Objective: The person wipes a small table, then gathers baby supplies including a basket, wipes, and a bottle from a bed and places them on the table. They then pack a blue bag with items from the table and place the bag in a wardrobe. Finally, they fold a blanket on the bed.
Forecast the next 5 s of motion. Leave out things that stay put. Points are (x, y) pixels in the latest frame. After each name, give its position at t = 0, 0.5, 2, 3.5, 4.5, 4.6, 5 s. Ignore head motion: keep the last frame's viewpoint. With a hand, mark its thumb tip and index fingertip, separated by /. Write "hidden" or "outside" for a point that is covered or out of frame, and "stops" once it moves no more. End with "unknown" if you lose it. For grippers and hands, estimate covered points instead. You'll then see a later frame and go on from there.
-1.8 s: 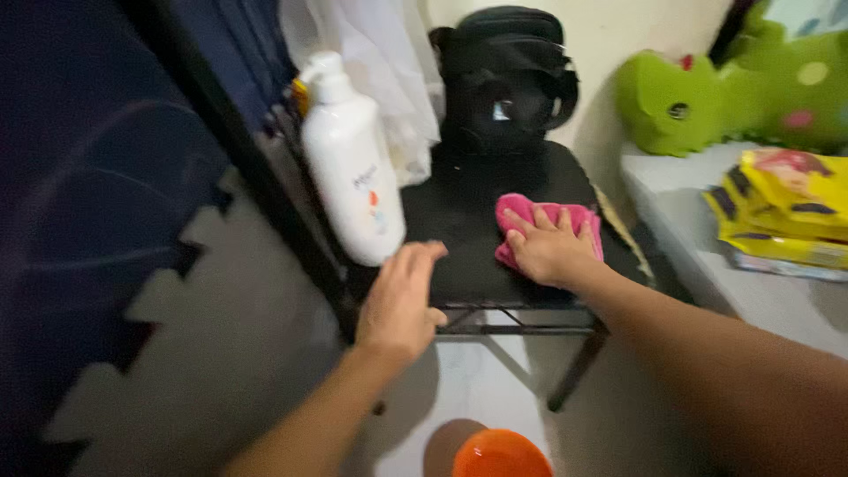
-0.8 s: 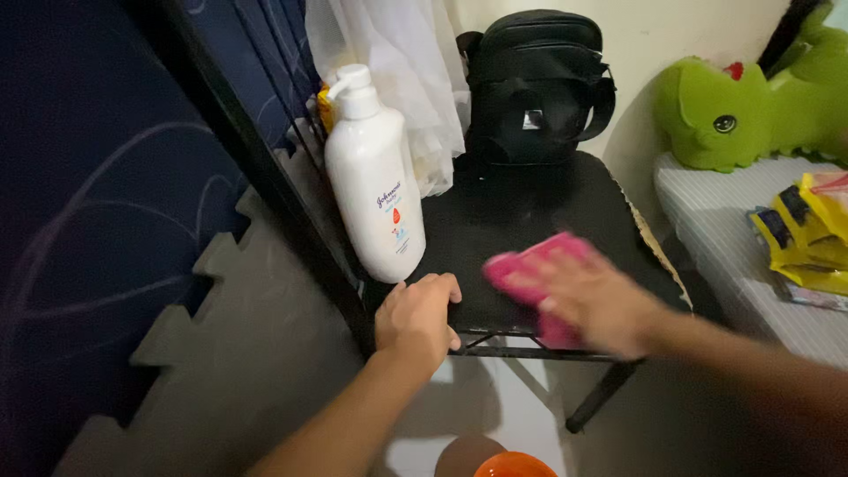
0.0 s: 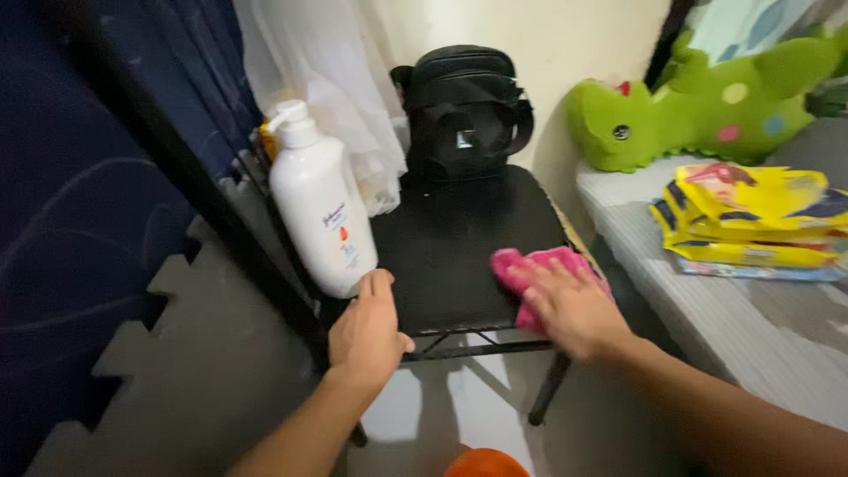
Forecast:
pink cleaning cloth: (546, 281) (570, 426) hidden hidden hidden hidden (518, 442)
teal basket of diapers and baby supplies: hidden hidden outside outside outside outside (626, 233)
left hand: (408, 344)/(388, 282) (478, 378)/(475, 352) outside outside outside outside (575, 76)/(549, 115)
right hand: (530, 288)/(522, 267) (608, 390)/(570, 411) outside unknown

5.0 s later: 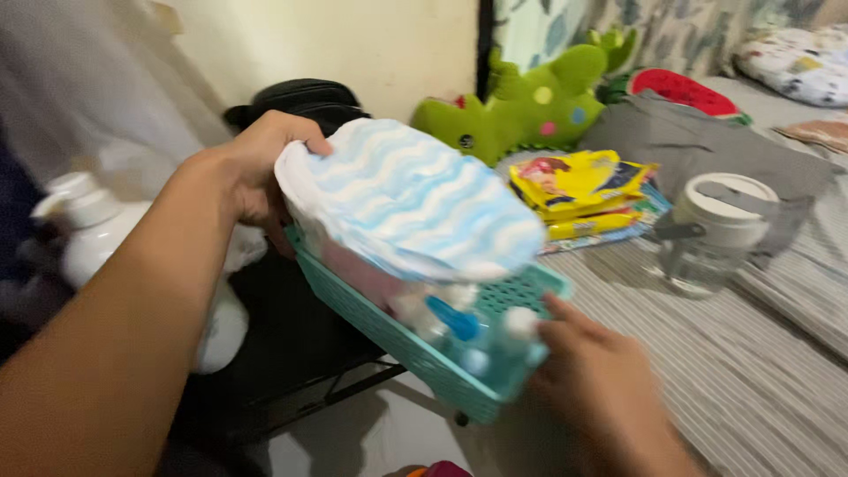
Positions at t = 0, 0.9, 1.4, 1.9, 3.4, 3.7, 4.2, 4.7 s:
teal basket of diapers and baby supplies: (413, 298) (308, 298) (262, 272) (267, 265) (253, 267) (179, 280) stops
yellow baby wipes pack: (580, 205) (580, 205) (580, 205) (580, 205) (580, 205) (580, 205) (580, 205) (522, 212)
left hand: (329, 151)/(341, 179) (321, 223)/(280, 185) (189, 229)/(214, 183) (191, 227)/(214, 181) (281, 195)/(280, 154) (568, 209)/(566, 159) (533, 151)/(501, 153) (505, 193)/(505, 211)
right hand: (544, 356)/(549, 320) (333, 308)/(336, 303) (259, 277)/(275, 275) (258, 273)/(292, 274) (320, 259)/(357, 238) (540, 276)/(564, 283) (614, 259)/(612, 267) (529, 247)/(526, 262)

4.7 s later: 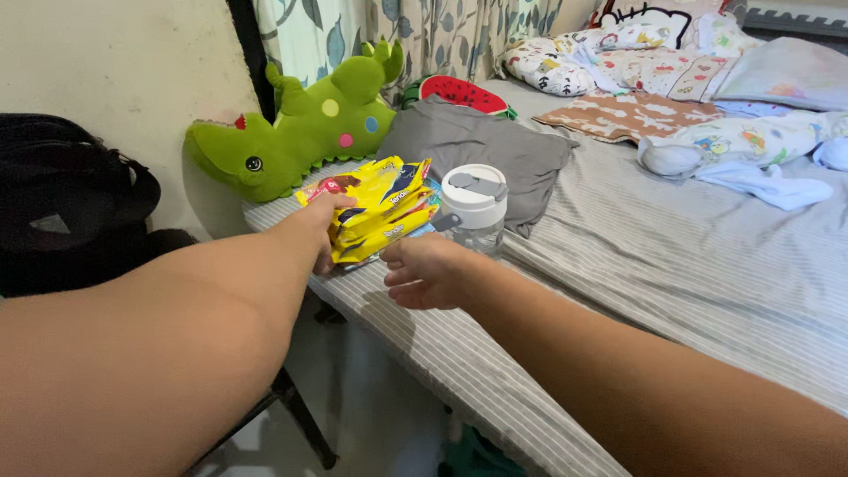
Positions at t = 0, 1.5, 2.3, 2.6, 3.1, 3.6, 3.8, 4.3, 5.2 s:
yellow baby wipes pack: (375, 219) (397, 217) (301, 263) (114, 467) outside outside outside outside outside
yellow baby wipes pack: (367, 187) (397, 122) (428, 202) (428, 202) (428, 202) (428, 202) (428, 202) (428, 202) hidden
left hand: (356, 201)/(362, 219) (350, 211)/(349, 219) (247, 270)/(253, 265) outside outside outside outside outside outside
right hand: (383, 254)/(386, 267) (418, 115)/(458, 104) (359, 231)/(371, 236) (209, 391)/(216, 383) outside/(129, 426) (174, 432)/(177, 396) (176, 430)/(181, 396) (96, 469)/(112, 435) outside/(20, 395)

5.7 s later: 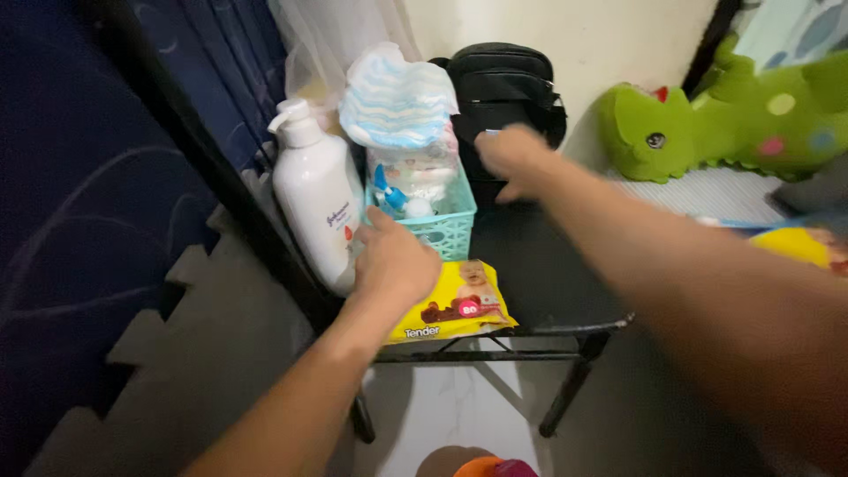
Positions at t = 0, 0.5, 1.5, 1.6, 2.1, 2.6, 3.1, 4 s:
teal basket of diapers and baby supplies: (417, 193) (443, 195) (446, 188) (448, 188) (449, 186) (440, 190) stops
yellow baby wipes pack: (435, 303) (435, 303) (435, 303) (435, 303) (435, 303) (440, 296) (454, 287) (493, 312)
yellow baby wipes pack: (798, 246) (798, 246) (798, 246) (798, 246) (798, 246) (798, 246) (801, 259) (805, 276)
black shoulder bag: (504, 109) (530, 127) (551, 131) (554, 133) (555, 137) (547, 122) (546, 125) (540, 138)
left hand: (423, 249)/(371, 212) (428, 225)/(439, 217) (438, 218)/(456, 207) (440, 213)/(457, 206) (448, 223)/(460, 206) (470, 345)/(471, 272) (473, 330)/(479, 281) (585, 315)/(570, 282)
right hand: (481, 145)/(492, 162) (522, 108)/(514, 61) (533, 87)/(532, 58) (535, 87)/(531, 58) (563, 113)/(560, 65) (557, 106)/(589, 69) (538, 128)/(577, 72) (786, 279)/(794, 283)

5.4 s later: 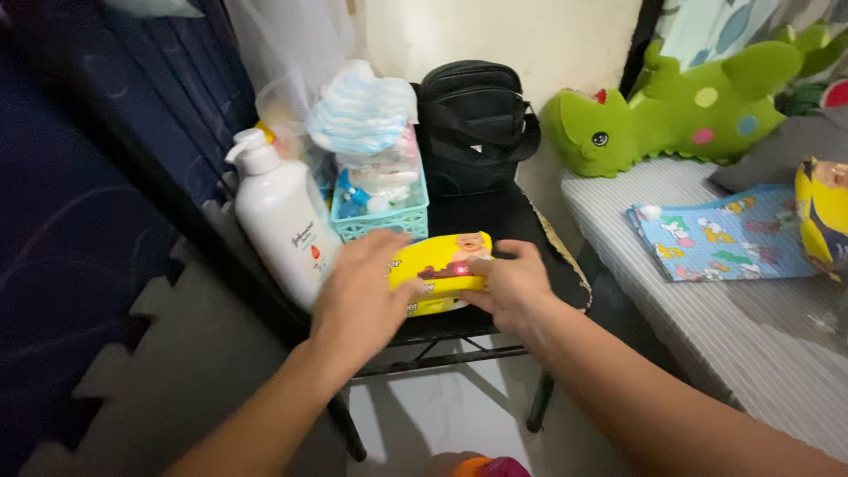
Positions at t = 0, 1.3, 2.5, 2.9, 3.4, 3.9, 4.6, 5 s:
yellow baby wipes pack: (824, 212) (800, 181) (422, 245) (390, 274) (409, 248) stops
folded blue patterned mat: (722, 236) (722, 236) (722, 236) (722, 236) (720, 233) (697, 240) (644, 203) (475, 206)
left hand: (414, 290)/(400, 240) (750, 171)/(762, 201) (386, 205)/(379, 189) (410, 296)/(417, 257) (497, 266)/(486, 215) (596, 202)/(573, 206) (548, 206)/(552, 195) (390, 196)/(395, 190)
right hand: (473, 262)/(489, 254) (739, 257)/(717, 262) (504, 234)/(503, 224) (518, 264)/(523, 262) (685, 277)/(680, 287) (683, 278)/(671, 272) (657, 232)/(647, 237) (569, 203)/(558, 217)

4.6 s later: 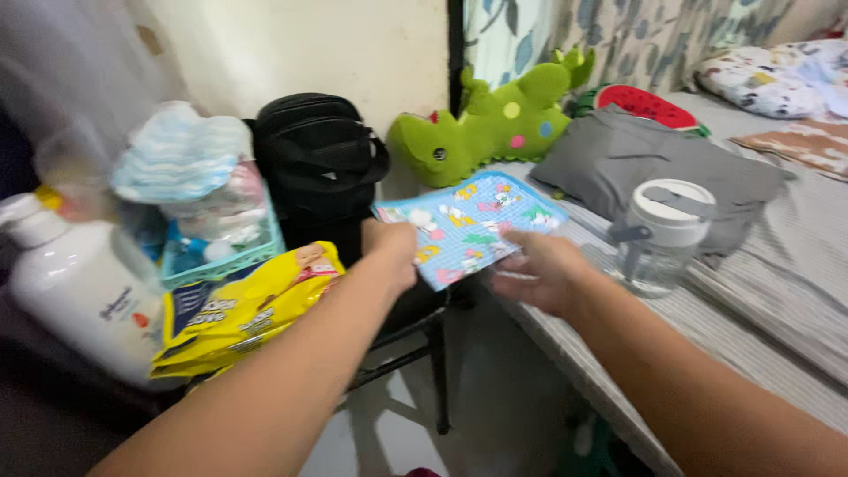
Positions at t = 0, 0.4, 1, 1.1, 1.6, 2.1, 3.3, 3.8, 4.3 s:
pink cleaning cloth: (423, 473) (423, 473) (423, 473) (423, 473) (423, 473) (423, 473) (423, 473) outside (419, 298)
folded blue patterned mat: (469, 227) (258, 282) (344, 205) (359, 199) (368, 233) (347, 252) (309, 272) stops
left hand: (412, 228)/(415, 215) (225, 255)/(234, 246) (288, 171)/(300, 189) (288, 172)/(287, 188) (324, 268)/(301, 241) (346, 306)/(323, 267) (365, 466)/(376, 427) outside/(399, 457) (403, 316)/(419, 268)
right hand: (509, 237)/(505, 242) (420, 228)/(415, 242) (461, 196)/(454, 188) (471, 187)/(465, 180) (434, 198)/(432, 194) (437, 222)/(447, 212) outside outside (467, 262)/(462, 266)

